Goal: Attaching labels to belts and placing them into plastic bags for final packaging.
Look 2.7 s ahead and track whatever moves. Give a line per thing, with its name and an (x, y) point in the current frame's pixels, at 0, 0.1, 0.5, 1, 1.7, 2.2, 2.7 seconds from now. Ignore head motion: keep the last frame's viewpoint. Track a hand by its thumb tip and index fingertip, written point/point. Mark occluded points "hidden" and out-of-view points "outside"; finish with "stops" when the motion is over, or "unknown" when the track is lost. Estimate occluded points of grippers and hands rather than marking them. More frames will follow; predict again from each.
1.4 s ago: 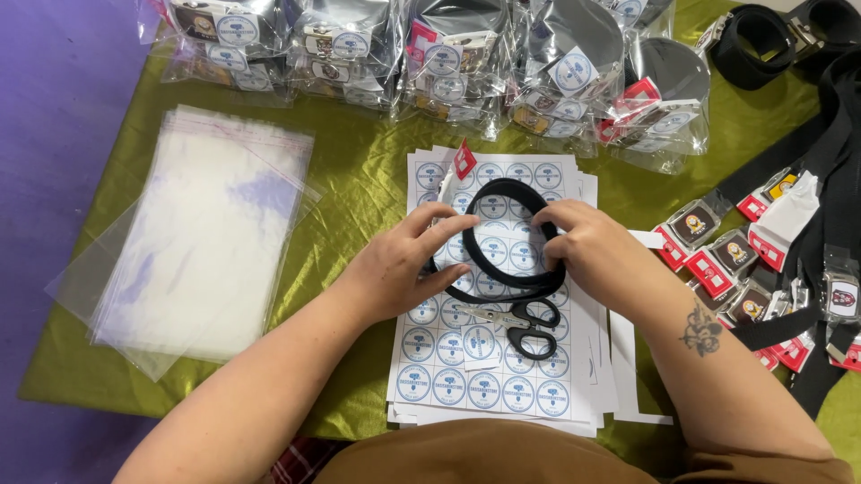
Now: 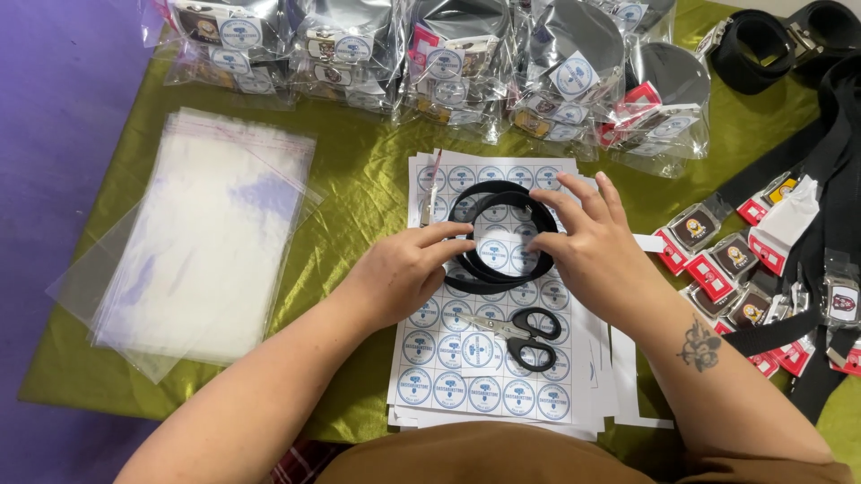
black belt with buckle and red tag: (498, 238) (495, 238) (494, 248) (495, 250) (502, 236) (519, 220) (516, 216)
left hand: (431, 256)/(471, 243) (434, 257)/(471, 245) (429, 257)/(478, 231) (431, 259)/(479, 236) (437, 244)/(457, 190) (454, 250)/(472, 203) (336, 201)/(273, 166)
right hand: (550, 245)/(538, 247) (530, 254)/(511, 245) (502, 300)/(498, 289) (542, 292)/(517, 275) (564, 233)/(530, 199) (562, 200)/(555, 181) (492, 255)/(515, 184)

